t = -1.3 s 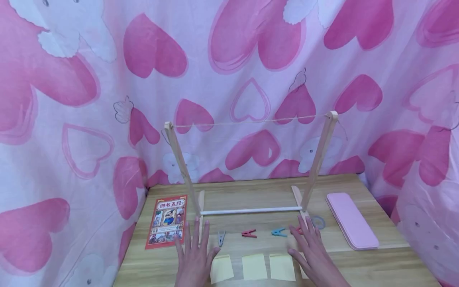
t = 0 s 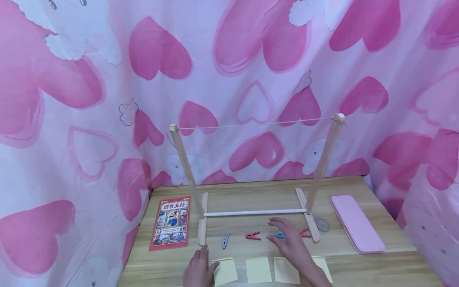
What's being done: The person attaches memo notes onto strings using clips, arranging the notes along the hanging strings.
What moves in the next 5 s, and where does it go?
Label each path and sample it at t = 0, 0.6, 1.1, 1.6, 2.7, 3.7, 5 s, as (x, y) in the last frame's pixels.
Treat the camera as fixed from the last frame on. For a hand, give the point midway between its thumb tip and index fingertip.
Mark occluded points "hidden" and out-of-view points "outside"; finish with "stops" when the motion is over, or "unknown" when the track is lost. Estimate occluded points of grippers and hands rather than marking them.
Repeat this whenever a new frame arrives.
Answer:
yellow memo note: (226, 271) (224, 270) (224, 271) (218, 264) (208, 245) (217, 165) (208, 141)
pale gray-blue clothespin: (224, 241) (224, 241) (226, 241) (227, 242) (230, 237) (241, 149) (209, 122)
left hand: (214, 257) (218, 268) (218, 268) (211, 260) (199, 238) (207, 158) (197, 134)
right hand: (268, 232) (229, 240) (232, 241) (232, 245) (236, 239) (248, 149) (214, 116)

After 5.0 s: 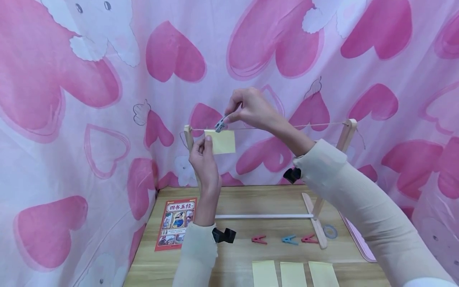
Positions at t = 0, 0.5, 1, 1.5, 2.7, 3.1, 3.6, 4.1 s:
pale gray-blue clothespin: (222, 124) (219, 126) (219, 128) (219, 128) (218, 129) (220, 133) stops
left hand: (209, 135) (207, 134) (207, 134) (207, 134) (207, 139) (209, 144) (209, 145) (214, 147)
right hand: (226, 118) (223, 120) (220, 122) (220, 121) (216, 123) (241, 114) (300, 155) (257, 141)

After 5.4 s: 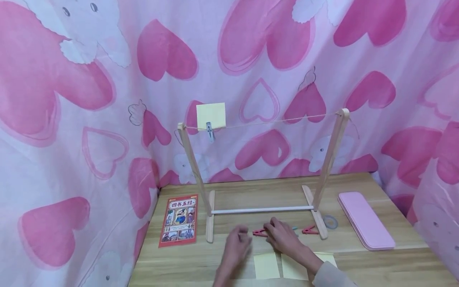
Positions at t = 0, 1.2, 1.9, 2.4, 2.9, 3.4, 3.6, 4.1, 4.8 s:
yellow memo note: (266, 266) (262, 262) (259, 260) (254, 204) (250, 158) (244, 144) (244, 140) stops
red clothespin: (260, 233) (278, 222) (281, 226) (274, 186) (260, 139) (246, 118) (245, 117) (241, 119) (240, 122)
left hand: (250, 233) (259, 253) (254, 248) (248, 196) (236, 148) (230, 132) (228, 129) (225, 126) (225, 125)
right hand: (267, 235) (283, 225) (285, 224) (278, 184) (266, 133) (250, 108) (248, 107) (241, 111) (239, 115)

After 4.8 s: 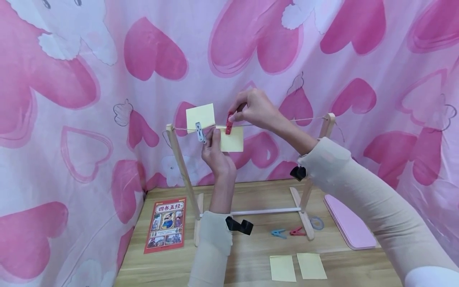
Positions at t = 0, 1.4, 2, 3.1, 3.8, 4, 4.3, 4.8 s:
yellow memo note: (283, 268) (283, 268) (283, 268) (283, 268) (285, 271) (284, 272) (284, 267) (280, 254)
turquoise clothespin: (278, 234) (278, 234) (278, 234) (279, 233) (279, 232) (280, 231) (282, 226) (287, 215)
left hand: (215, 127) (220, 137) (219, 143) (277, 265) (277, 266) (276, 264) (276, 259) (272, 238)
right hand: (229, 117) (242, 121) (266, 161) (287, 237) (287, 236) (287, 232) (286, 229) (289, 212)

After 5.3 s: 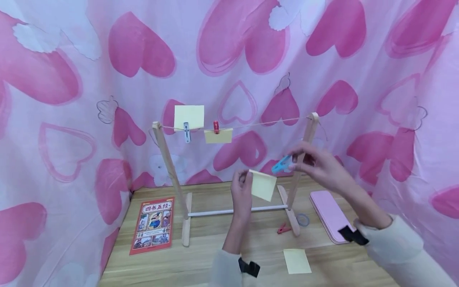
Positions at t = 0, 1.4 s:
yellow memo note: (263, 186) (256, 139)
turquoise clothespin: (282, 164) (256, 117)
left hand: (253, 173) (245, 137)
right hand: (289, 163) (262, 110)

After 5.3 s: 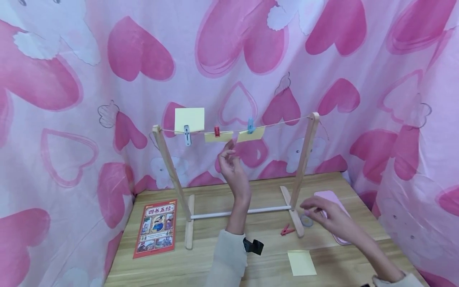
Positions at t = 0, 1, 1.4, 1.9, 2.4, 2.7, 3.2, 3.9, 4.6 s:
yellow memo note: (302, 263) (302, 263) (302, 265) (304, 268) (303, 266) (303, 267) (294, 260) (279, 188) (285, 146)
red clothespin: (287, 230) (287, 230) (286, 231) (286, 229) (291, 227) (297, 230) (298, 222) (307, 168) (290, 123)
left hand: (237, 155) (292, 255) (295, 265) (297, 265) (294, 262) (293, 259) (285, 243) (268, 181) (274, 139)
right hand: (305, 211) (292, 229) (290, 229) (290, 230) (295, 227) (299, 230) (302, 223) (312, 168) (294, 117)

